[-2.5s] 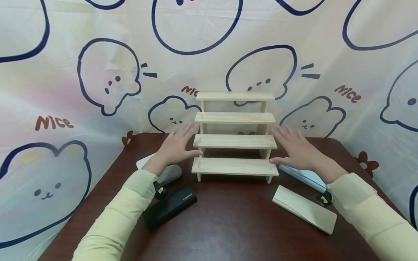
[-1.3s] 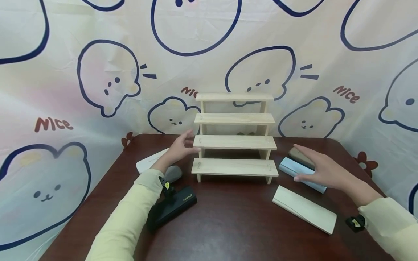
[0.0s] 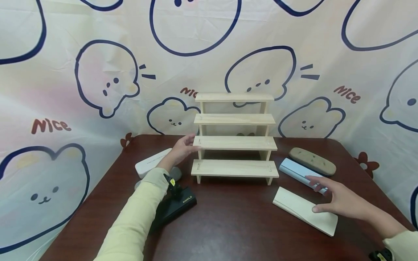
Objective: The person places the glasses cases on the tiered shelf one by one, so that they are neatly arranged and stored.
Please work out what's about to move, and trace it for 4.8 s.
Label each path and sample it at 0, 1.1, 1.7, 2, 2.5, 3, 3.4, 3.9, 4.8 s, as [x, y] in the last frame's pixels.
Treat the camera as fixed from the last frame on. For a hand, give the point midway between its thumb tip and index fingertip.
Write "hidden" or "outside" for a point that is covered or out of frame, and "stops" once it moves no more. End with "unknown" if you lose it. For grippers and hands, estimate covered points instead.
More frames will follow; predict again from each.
cream rectangular glasses case: [305, 210] [305, 210] [304, 209] [304, 207] [301, 196] [292, 179] [286, 162] [275, 138] [261, 115]
right hand: [304, 192] [304, 211] [301, 211] [302, 208] [300, 198] [293, 181] [287, 163] [277, 139] [264, 117]

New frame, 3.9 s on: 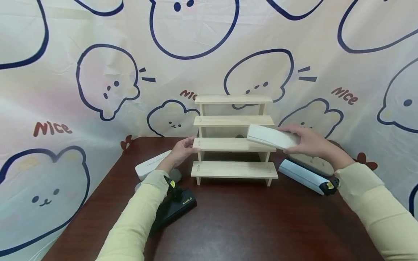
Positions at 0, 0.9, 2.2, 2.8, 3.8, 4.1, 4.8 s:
cream rectangular glasses case: [274, 138] [260, 116] [253, 116] stops
right hand: [276, 140] [263, 118] [254, 116] stops

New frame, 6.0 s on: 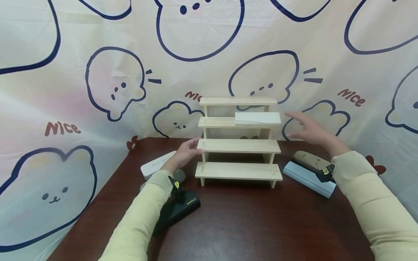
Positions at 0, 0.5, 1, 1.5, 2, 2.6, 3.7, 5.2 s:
light blue glasses case: [309, 180] [309, 180] [309, 180] [309, 180] [309, 180] [309, 180] [309, 180] [315, 159]
right hand: [281, 123] [292, 135] [297, 150] [303, 161] [309, 171] [308, 177] [308, 181] [320, 160]

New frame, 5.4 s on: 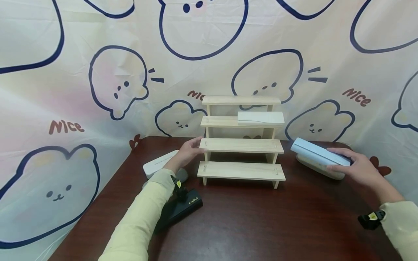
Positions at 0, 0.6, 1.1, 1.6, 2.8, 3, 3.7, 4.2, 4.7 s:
light blue glasses case: [320, 155] [310, 148] [297, 145] [279, 143] [262, 143] stops
right hand: [324, 157] [314, 149] [300, 146] [283, 143] [264, 142] stops

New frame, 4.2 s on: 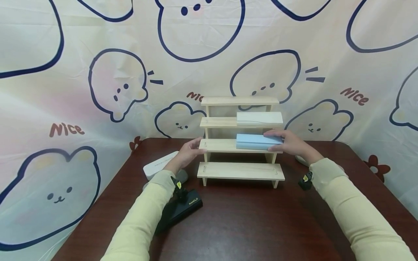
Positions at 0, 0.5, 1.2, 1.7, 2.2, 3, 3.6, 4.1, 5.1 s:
brown oval glasses case: [302, 160] [302, 160] [302, 160] [302, 160] [302, 160] [302, 160] [317, 163] [317, 163] [312, 157]
right hand: [262, 141] [262, 142] [267, 139] [281, 139] [297, 147] [316, 159] [318, 165] [318, 166] [318, 160]

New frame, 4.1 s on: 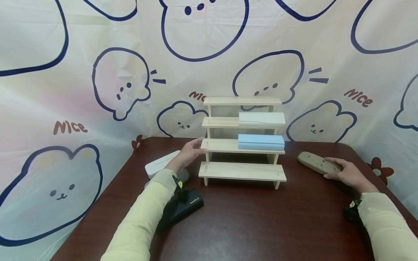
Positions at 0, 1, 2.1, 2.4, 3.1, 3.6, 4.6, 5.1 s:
brown oval glasses case: [321, 165] [318, 160] [318, 144] [311, 143] [297, 147] [282, 155] [264, 167] [259, 166]
right hand: [320, 167] [320, 161] [325, 148] [319, 148] [304, 152] [291, 159] [269, 169] [264, 169]

